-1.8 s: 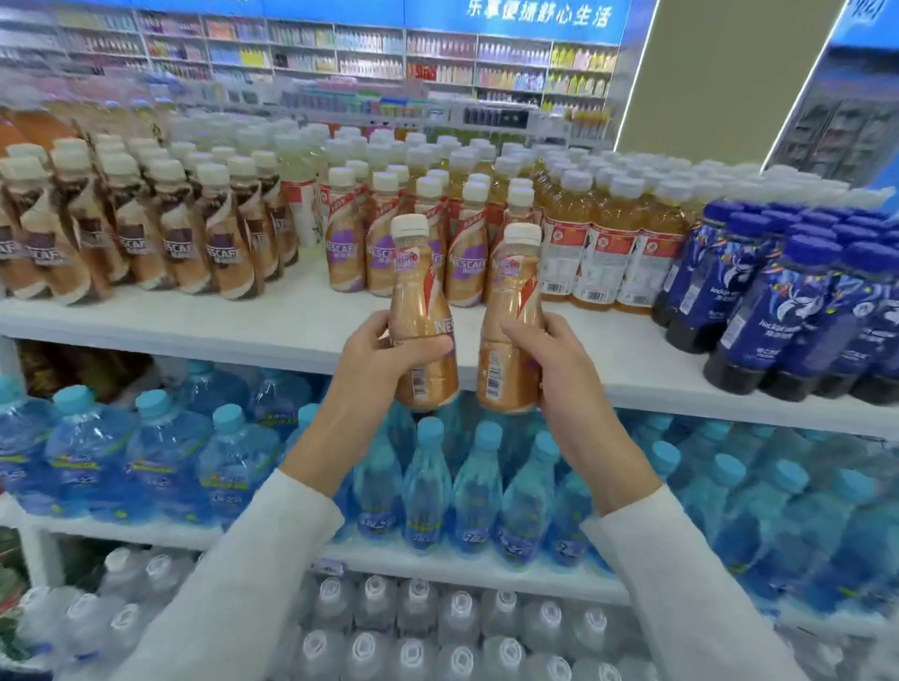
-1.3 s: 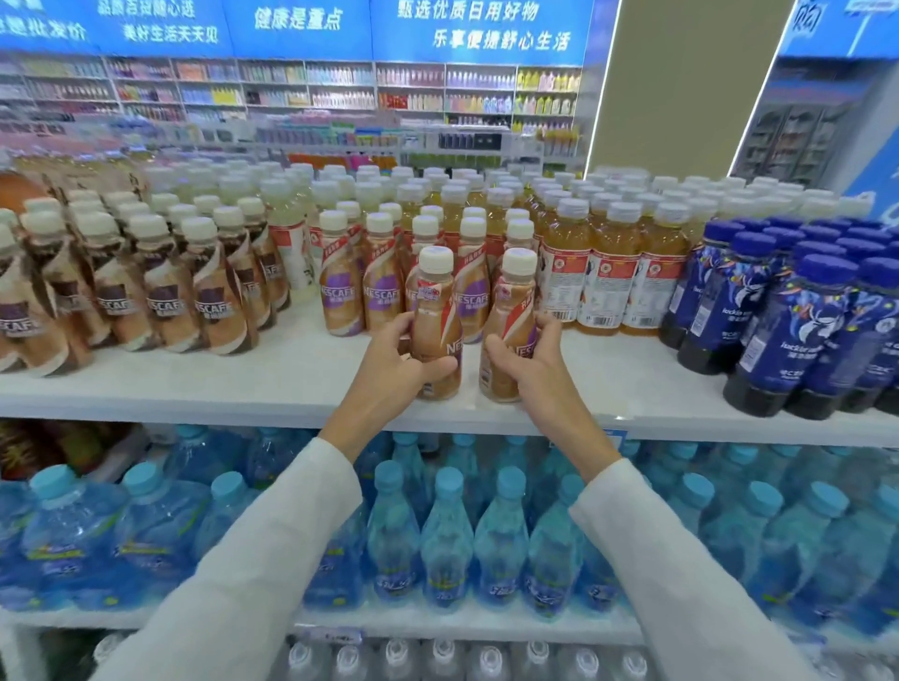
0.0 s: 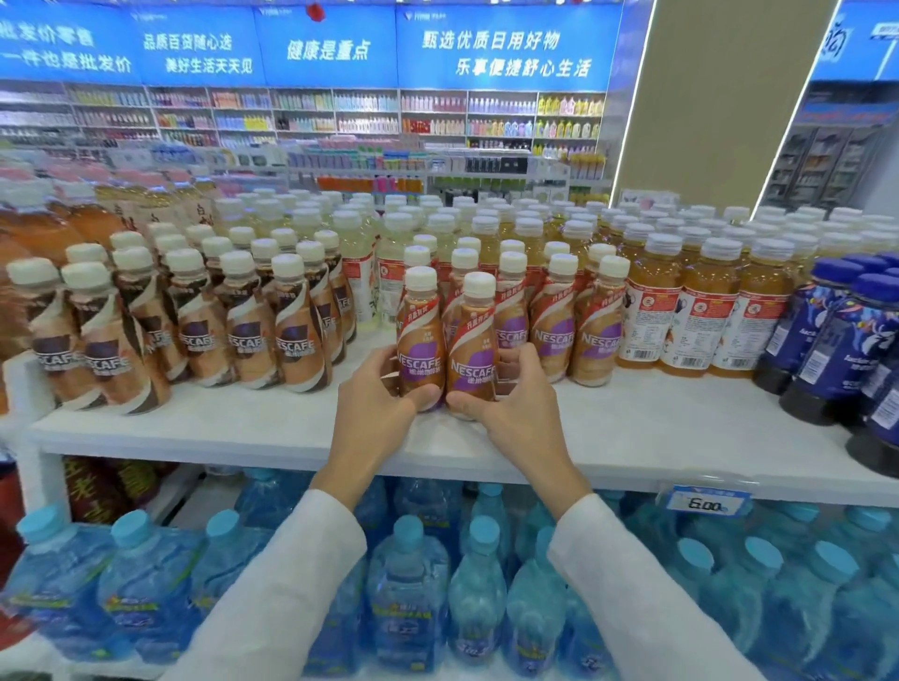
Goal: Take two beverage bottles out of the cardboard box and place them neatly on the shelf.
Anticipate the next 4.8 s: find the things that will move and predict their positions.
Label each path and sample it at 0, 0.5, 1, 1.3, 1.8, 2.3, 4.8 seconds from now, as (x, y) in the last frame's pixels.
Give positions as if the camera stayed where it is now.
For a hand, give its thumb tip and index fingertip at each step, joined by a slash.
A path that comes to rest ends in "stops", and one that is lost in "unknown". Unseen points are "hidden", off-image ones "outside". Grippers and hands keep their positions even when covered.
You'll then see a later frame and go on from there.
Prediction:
purple-label Nescafe bottle: (472, 347) (459, 333) stops
left hand: (438, 387)/(406, 345) (424, 374)/(396, 336) (426, 376)/(396, 336) (410, 394)/(376, 358) outside outside outside
right hand: (445, 393)/(489, 355) (433, 375)/(478, 344) (432, 376)/(477, 343) (451, 400)/(476, 368) (403, 628)/(384, 618) outside outside

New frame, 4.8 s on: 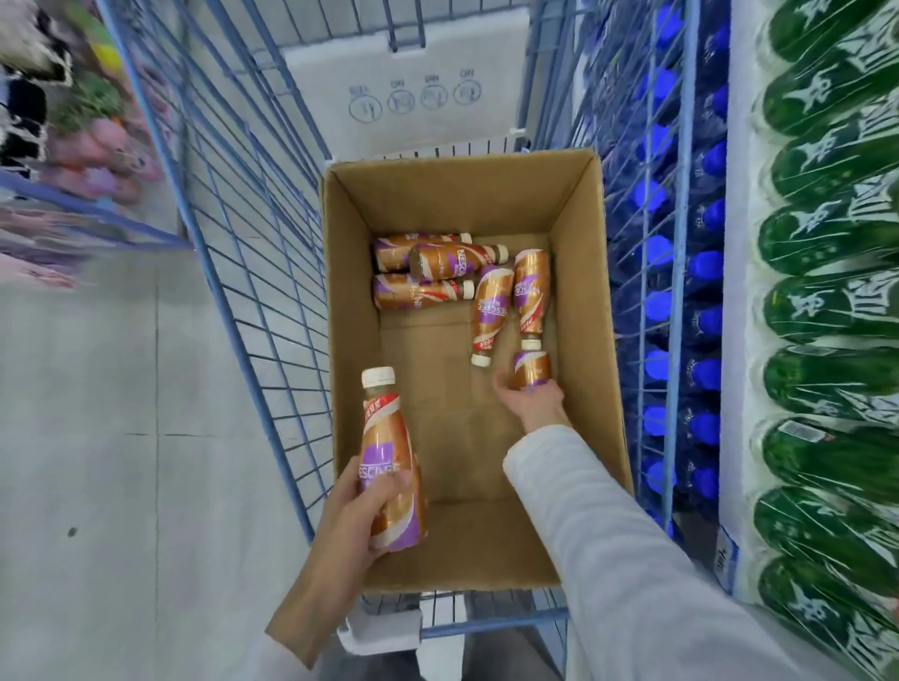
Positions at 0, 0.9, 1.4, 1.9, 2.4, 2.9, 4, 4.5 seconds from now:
purple-label Nescafe bottle: (389, 463) (413, 607) hidden hidden hidden hidden hidden hidden
purple-label Nescafe bottle: (531, 371) (665, 670) hidden hidden hidden hidden hidden hidden
left hand: (408, 482)/(394, 452) outside/(431, 538) unknown
right hand: (534, 355)/(539, 386) (558, 598)/(563, 490) unknown

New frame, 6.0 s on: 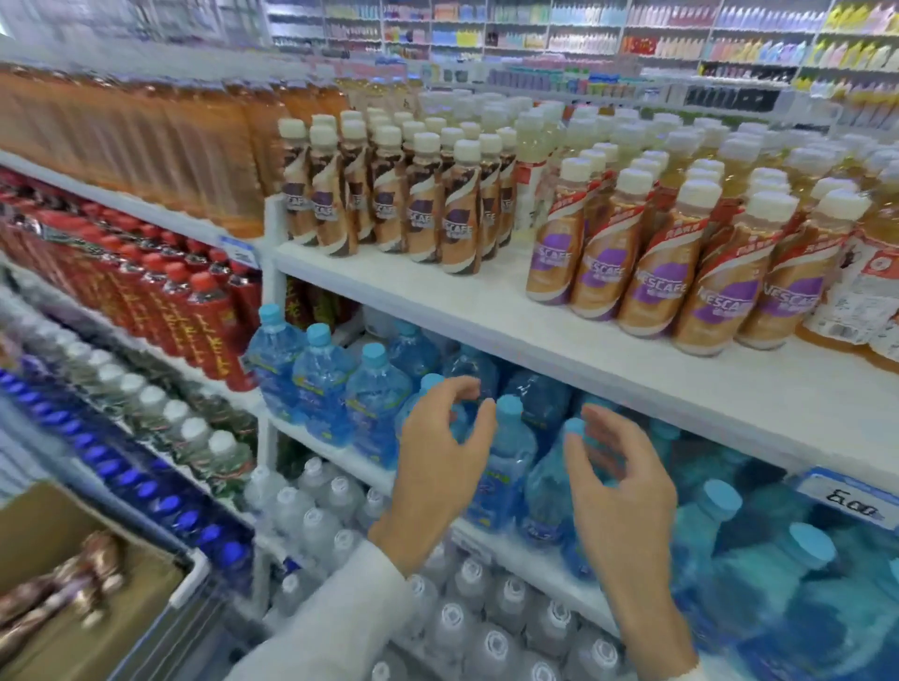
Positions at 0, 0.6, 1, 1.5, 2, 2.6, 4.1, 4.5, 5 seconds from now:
purple-label Nescafe bottle: hidden (6, 639) (6, 639) (6, 639) (13, 628) (18, 627) outside (65, 519) (371, 515)
purple-label Nescafe bottle: hidden (27, 591) (27, 591) (27, 591) (27, 591) (27, 591) outside (147, 517) (451, 553)
left hand: (477, 410)/(473, 394) outside outside outside outside (13, 624)/(6, 644) outside (36, 540)/(59, 532) (365, 575)/(379, 546)
right hand: (558, 442)/(569, 415) (180, 626)/(189, 606) (68, 655)/(62, 647) (50, 587)/(52, 589) (71, 587)/(71, 585) (52, 579)/(54, 581) outside/(1, 544) (109, 538)/(161, 524) (411, 574)/(465, 553)

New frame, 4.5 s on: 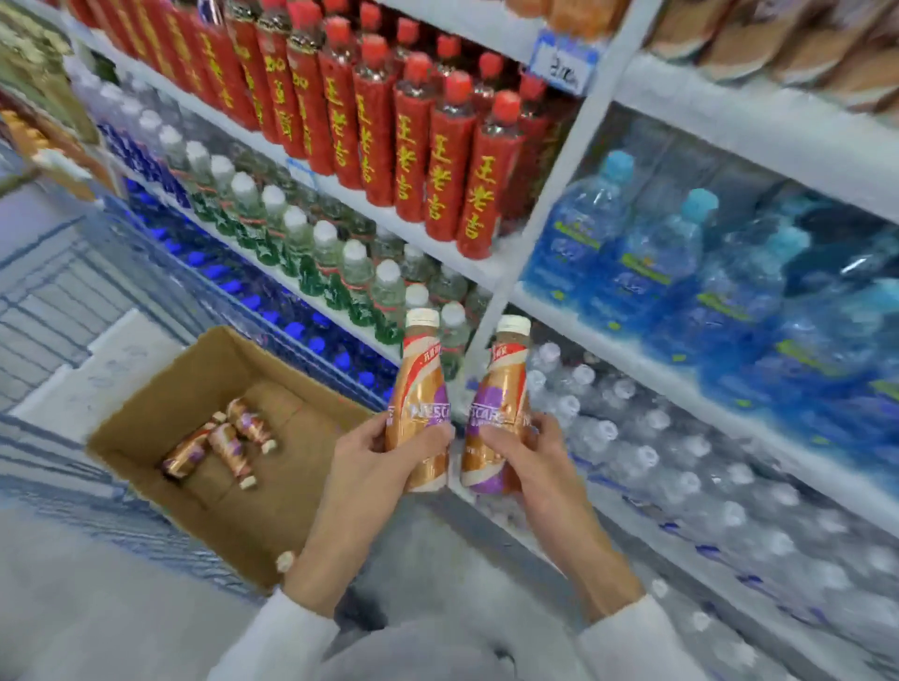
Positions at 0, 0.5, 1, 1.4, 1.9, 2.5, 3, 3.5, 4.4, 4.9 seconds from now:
purple-label Nescafe bottle: (420, 403) outside outside outside outside outside outside outside outside outside
purple-label Nescafe bottle: (496, 407) outside outside outside outside outside outside outside outside outside
left hand: (453, 433)/(440, 420) outside/(886, 488) outside outside outside outside outside outside outside outside
right hand: (478, 429)/(504, 414) outside outside outside outside outside outside outside outside outside

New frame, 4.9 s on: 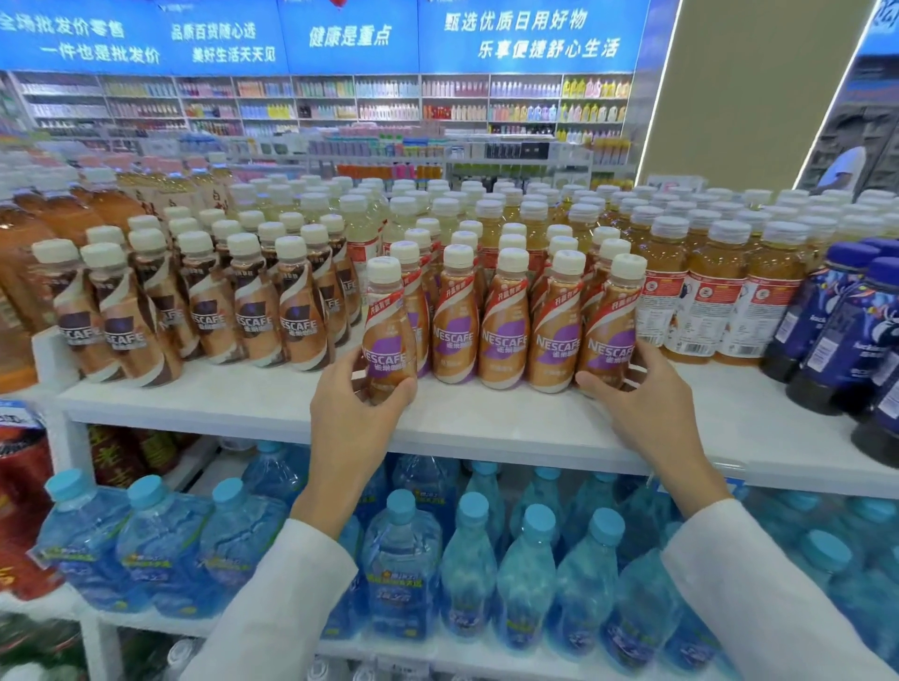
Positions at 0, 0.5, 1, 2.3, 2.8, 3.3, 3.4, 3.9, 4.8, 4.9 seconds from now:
left hand: (415, 379)/(377, 344) (279, 567)/(264, 541) outside outside unknown
right hand: (577, 371)/(619, 336) (492, 518)/(499, 473) outside outside unknown

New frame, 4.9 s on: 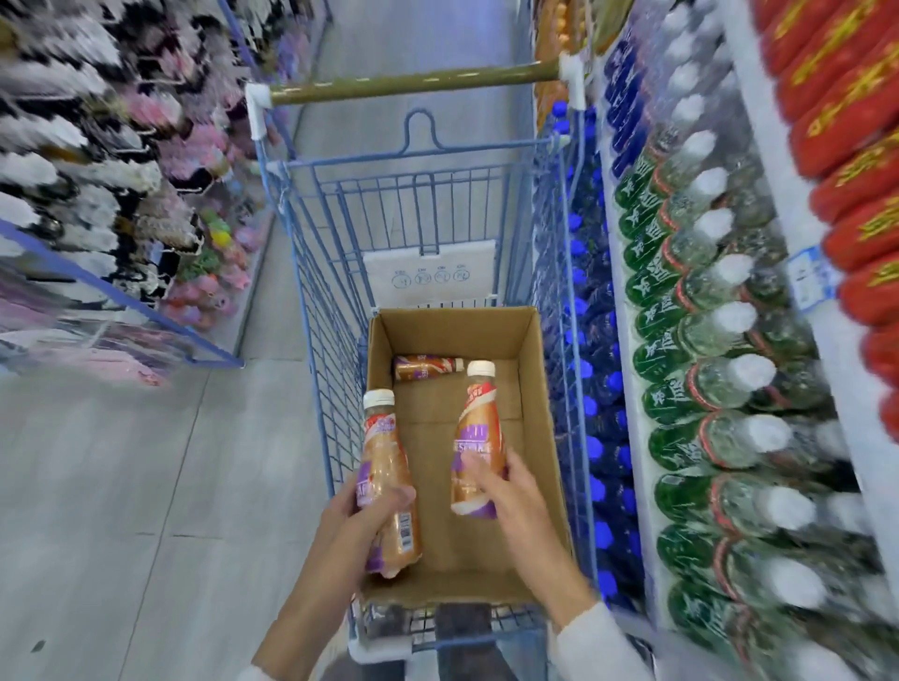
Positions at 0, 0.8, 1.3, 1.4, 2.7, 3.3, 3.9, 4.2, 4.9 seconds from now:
purple-label Nescafe bottle: (386, 486) outside hidden hidden hidden hidden hidden hidden hidden
purple-label Nescafe bottle: (478, 441) outside hidden hidden hidden hidden hidden hidden hidden

